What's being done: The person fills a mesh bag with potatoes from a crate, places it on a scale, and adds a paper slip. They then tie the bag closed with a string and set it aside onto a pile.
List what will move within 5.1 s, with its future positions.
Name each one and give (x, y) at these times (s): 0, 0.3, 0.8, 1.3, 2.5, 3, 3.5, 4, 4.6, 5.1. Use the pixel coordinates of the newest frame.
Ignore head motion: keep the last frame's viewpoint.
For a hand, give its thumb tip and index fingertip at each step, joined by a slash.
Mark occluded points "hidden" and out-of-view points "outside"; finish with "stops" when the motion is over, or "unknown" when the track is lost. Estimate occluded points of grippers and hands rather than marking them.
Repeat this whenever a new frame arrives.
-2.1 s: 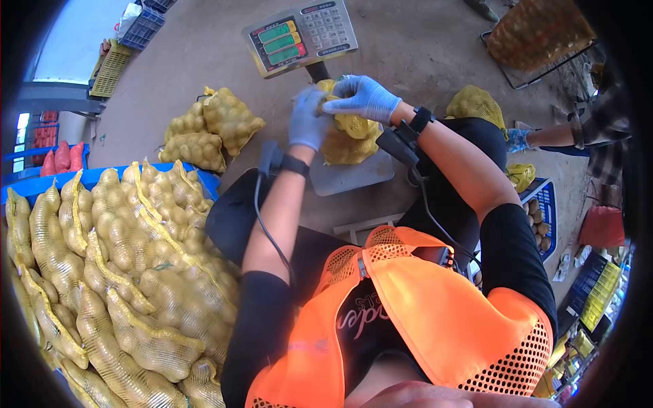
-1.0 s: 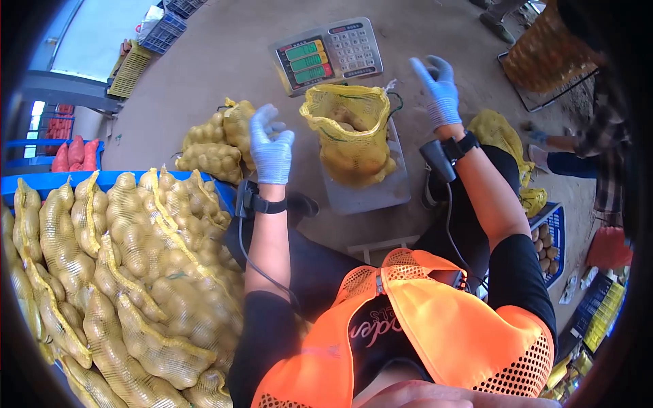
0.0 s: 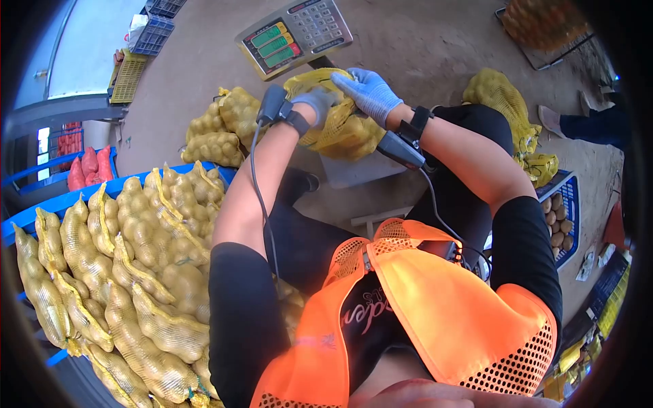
yellow mesh bag of potatoes: (337, 122) (336, 120) (345, 115) (338, 119) (335, 117) (312, 102) stops
handful of potatoes: hidden hidden hidden hidden (303, 96) (415, 139) (544, 215) (530, 234) hidden hidden
white paper slip: hidden hidden hidden hidden hidden hidden hidden (499, 252) (496, 236) (492, 235)
left hand: (326, 114)/(331, 102) (327, 107)/(322, 99) (345, 126)/(339, 111) (329, 109)/(325, 105) (306, 100)/(297, 69) (425, 169)/(414, 127) (530, 220)/(534, 174) (395, 156)/(391, 142) (404, 179)/(403, 166) (406, 188)/(404, 175)
right hand: (333, 77)/(333, 87) (339, 66)/(340, 79) (342, 53)/(341, 65) (341, 61)/(342, 72) (337, 61)/(351, 51) (473, 84)/(379, 90) (570, 223)/(556, 207) (526, 234)/(519, 235) (486, 229)/(492, 230) (492, 235)/(494, 235)

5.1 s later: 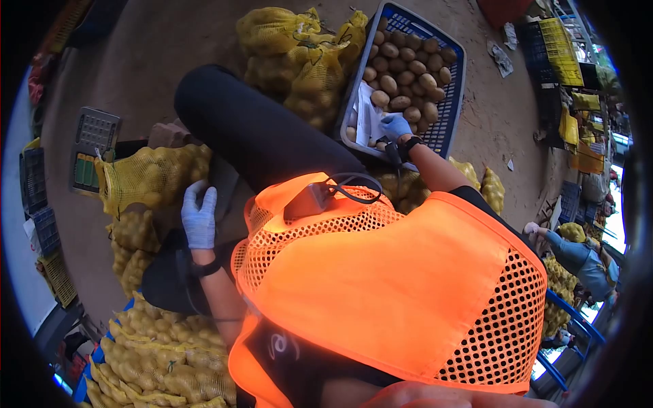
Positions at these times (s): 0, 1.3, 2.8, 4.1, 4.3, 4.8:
yellow mesh bag of potatoes: (153, 176) (153, 176) (153, 176) (153, 176) (153, 176) (164, 185)
white paper slip: (375, 126) (379, 125) (377, 122) (121, 206) (66, 236) (98, 194)
left hand: (212, 190)/(204, 181) (224, 190)/(217, 182) (230, 190)/(225, 183) (136, 212)/(126, 211) (69, 239)/(68, 238) (135, 205)/(138, 205)
right hand: (378, 126)/(381, 124) (357, 132)/(361, 127) (356, 118)/(357, 122) (116, 208)/(110, 192) (71, 188)/(76, 159) (102, 186)/(102, 175)

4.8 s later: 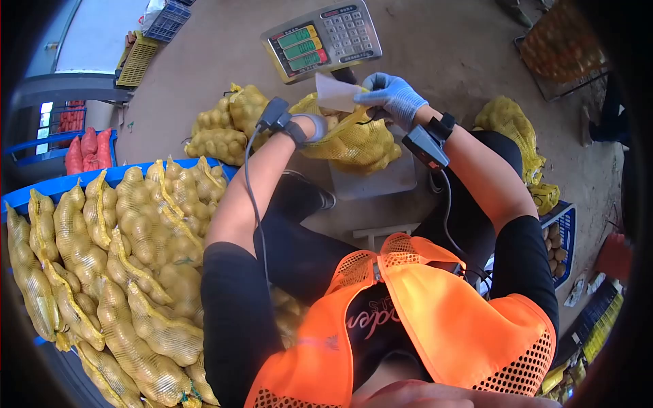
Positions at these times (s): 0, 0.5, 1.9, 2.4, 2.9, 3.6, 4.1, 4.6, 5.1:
yellow mesh bag of potatoes: (350, 138) (345, 133) (341, 132) (366, 127) (367, 128) (353, 141) stops
white paper slip: (337, 94) (336, 122) hidden hidden hidden hidden hidden hidden hidden
left hand: (326, 129)/(323, 128) (289, 64)/(290, 66) (385, 161)/(381, 151) (352, 160)/(350, 152) (369, 86)/(368, 93) (335, 88)/(338, 92) (298, 96)/(303, 101) (341, 108)/(335, 96) (354, 136)/(352, 131)
right hand: (356, 100)/(363, 92) (362, 114)/(359, 105) (338, 107)/(341, 112) (342, 131)/(344, 115) (348, 140)/(345, 129) (347, 130)/(348, 116) (351, 104)/(354, 111) (345, 127)/(347, 123) (350, 110)/(353, 107)

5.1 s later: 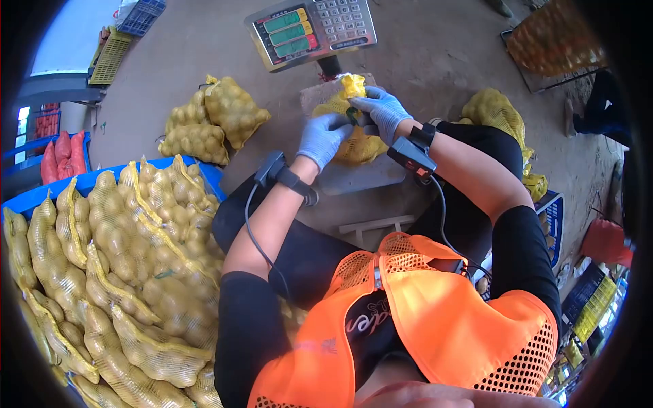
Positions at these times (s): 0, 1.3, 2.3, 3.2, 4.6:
yellow mesh bag of potatoes: (352, 131) (342, 113) (181, 116) (192, 77) (192, 77)
yellow mesh bag of potatoes: (494, 113) (494, 113) (494, 113) (500, 93) (349, 139)
left hand: (351, 127)/(348, 122) (352, 149)/(341, 146) (162, 150)/(180, 132) (283, 114)/(295, 117) (328, 154)/(343, 149)
right hand: (348, 99)/(349, 96) (338, 113)/(337, 104) (363, 173)/(371, 100) (528, 63)/(522, 64) (352, 125)/(354, 119)

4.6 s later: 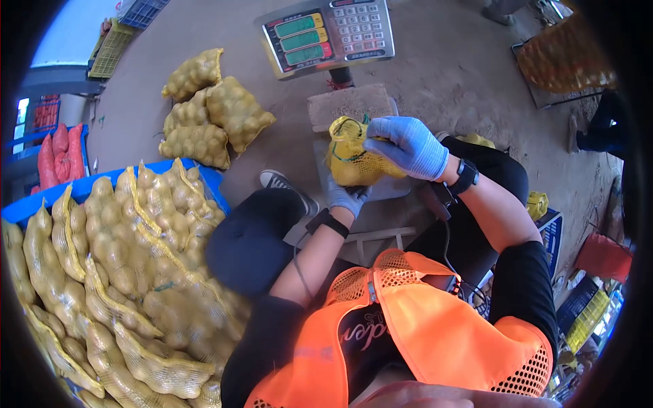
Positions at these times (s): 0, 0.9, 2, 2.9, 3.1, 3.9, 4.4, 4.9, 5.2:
yellow mesh bag of potatoes: (359, 156) (384, 111) (389, 175) (381, 173) (384, 172) (387, 179) (380, 167) (373, 166) (372, 171)
reddish brick: (350, 105) (361, 117) (353, 110) stops
left hand: (335, 167)/(351, 163) (368, 105)/(353, 98) (356, 126)/(359, 113) (344, 140)/(334, 131) (351, 162)/(332, 131) (405, 247)/(413, 238) (379, 203)/(375, 186) (385, 207)/(390, 194) (311, 215)/(292, 198)
right hand: (369, 151)/(371, 143) (384, 143)/(383, 138) (381, 162)/(386, 153) (376, 136)/(377, 114) (423, 112)/(429, 72) (412, 203)/(416, 187) (443, 173)/(436, 163) (448, 178)/(432, 169) (550, 231)/(551, 225)

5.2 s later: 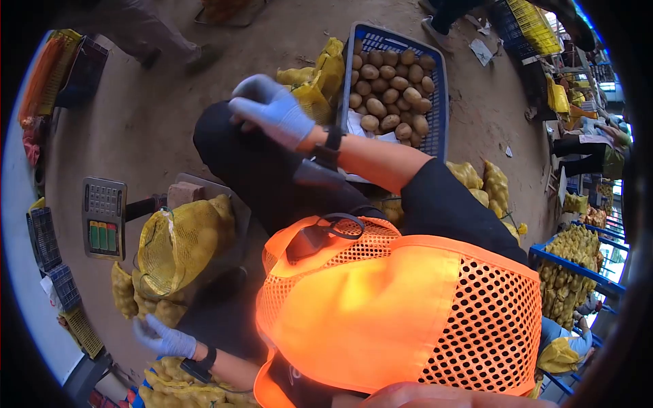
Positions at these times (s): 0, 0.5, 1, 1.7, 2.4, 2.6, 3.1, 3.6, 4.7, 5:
potato: hidden hidden hidden hidden hidden (358, 79) (359, 94) hidden hidden hidden
left hand: (146, 317)/(137, 318) (173, 307)/(166, 308) (180, 298)/(176, 297) (179, 299)/(176, 298) (184, 291)/(181, 292) (184, 291)/(182, 290) (191, 285)/(189, 283) (158, 306)/(159, 302) (143, 279)/(146, 280) (144, 273)/(148, 274)
right hand: (234, 106)/(237, 98) (381, 70)/(402, 71) (368, 81)/(373, 74) (358, 72)/(374, 64) (354, 93)/(361, 85) (343, 93)/(354, 77) (347, 114)/(347, 97) (368, 75)/(350, 67) (137, 266)/(155, 246) (168, 280)/(169, 255)

